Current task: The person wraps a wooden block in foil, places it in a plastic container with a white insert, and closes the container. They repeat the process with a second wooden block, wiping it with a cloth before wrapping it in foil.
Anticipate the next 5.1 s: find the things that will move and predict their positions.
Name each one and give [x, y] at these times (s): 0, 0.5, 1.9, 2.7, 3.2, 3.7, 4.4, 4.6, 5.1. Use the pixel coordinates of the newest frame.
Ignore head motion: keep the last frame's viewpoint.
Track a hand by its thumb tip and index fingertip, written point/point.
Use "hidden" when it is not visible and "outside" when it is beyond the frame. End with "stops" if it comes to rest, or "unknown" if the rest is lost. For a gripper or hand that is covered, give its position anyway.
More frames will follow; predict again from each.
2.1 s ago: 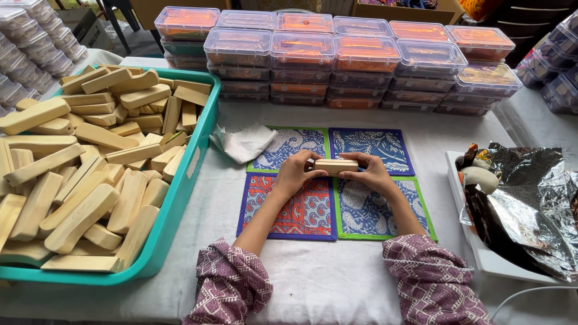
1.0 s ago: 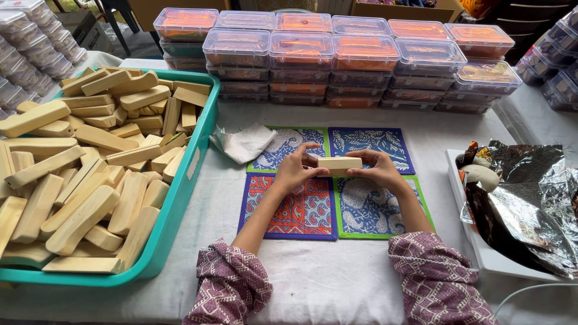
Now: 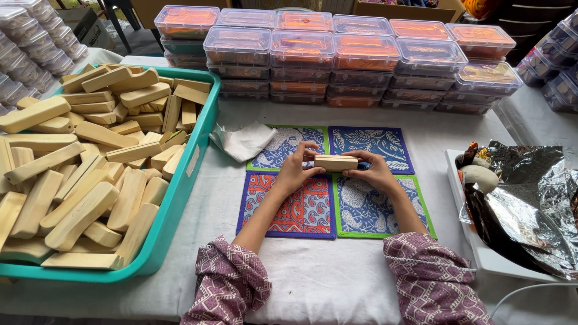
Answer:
silver and copper foil sheet: [526, 192] [526, 192] [525, 191] [525, 193] [526, 179] [470, 167] [357, 143] [361, 141] [361, 163]
left hand: [324, 170]/[316, 148] [324, 169]/[319, 148] [328, 167]/[322, 155] [329, 168]/[323, 154] [328, 167]/[323, 154] [327, 167]/[320, 151] [311, 141]/[318, 133] [322, 143]/[323, 143] [322, 151]/[332, 162]
right hand: [344, 175]/[343, 156] [344, 174]/[344, 155] [553, 188]/[575, 188] [548, 188]/[576, 177] [565, 168]/[571, 168] unknown

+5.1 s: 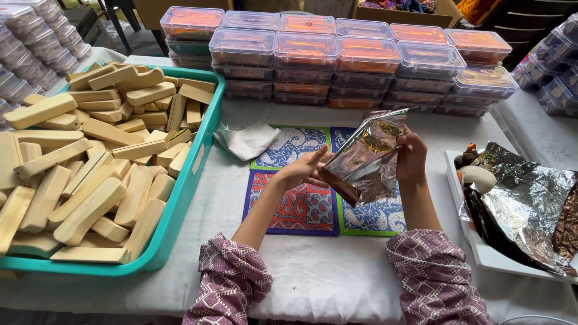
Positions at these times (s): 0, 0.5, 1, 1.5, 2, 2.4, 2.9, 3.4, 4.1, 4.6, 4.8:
pale wooden block: hidden hidden hidden [358, 159] [395, 117] [347, 156] [349, 167] [343, 175] stops
silver and copper foil sheet: [366, 160] [343, 151] [314, 142] [315, 152] [335, 161] [339, 167] [335, 153] stops
left hand: [327, 148]/[336, 159] [302, 135]/[298, 131] [286, 130]/[274, 117] [299, 150]/[281, 130] [328, 176]/[320, 161] [336, 181]/[322, 153] [334, 177]/[339, 156] [335, 187]/[329, 170] [320, 195]/[321, 146] [334, 190]/[336, 157] [332, 188]/[335, 158]
right hand: [403, 134]/[391, 119] [372, 132]/[374, 130] [363, 149]/[361, 131] [352, 169]/[350, 149] [394, 139]/[406, 119] [357, 166]/[357, 145] [358, 173]/[356, 158] [349, 183]/[347, 163] [351, 188]/[348, 167] stops

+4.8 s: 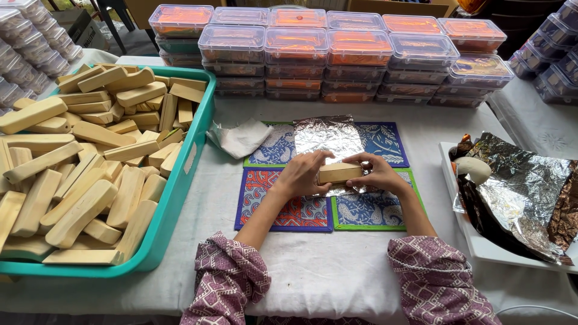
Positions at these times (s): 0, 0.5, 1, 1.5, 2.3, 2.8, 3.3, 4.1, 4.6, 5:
left hand: [329, 185]/[331, 155] [344, 195]/[335, 174] [344, 194]/[340, 187] [342, 179]/[336, 175] [335, 177]/[332, 166] [335, 174]/[332, 166] [335, 168]/[332, 157] [338, 173]/[332, 165] [337, 183]/[331, 165] [332, 180]/[331, 159]
right hand: [348, 184]/[344, 161] [349, 183]/[343, 160] [348, 183]/[342, 159] [354, 177]/[343, 158] [346, 181]/[343, 159] [348, 171]/[346, 164] [349, 164]/[348, 163] [344, 180]/[343, 162] [341, 185]/[343, 163] [341, 184]/[342, 160]

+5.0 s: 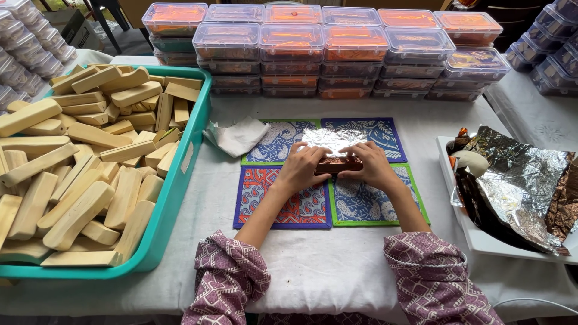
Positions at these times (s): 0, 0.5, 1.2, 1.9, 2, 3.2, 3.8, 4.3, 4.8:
left hand: [330, 176]/[329, 154] [330, 177]/[327, 159] [322, 171]/[324, 152] [327, 178]/[320, 165] [328, 178]/[320, 164] [331, 168]/[326, 158] [328, 169]/[323, 144] [328, 164]/[320, 158] [326, 162]/[325, 147]
right hand: [339, 179]/[340, 155] [342, 168]/[344, 158] [343, 171]/[347, 152] [345, 177]/[347, 160] [345, 174]/[345, 158] [343, 164]/[341, 153] [344, 168]/[349, 152] [344, 164]/[350, 150] [342, 160]/[349, 150]

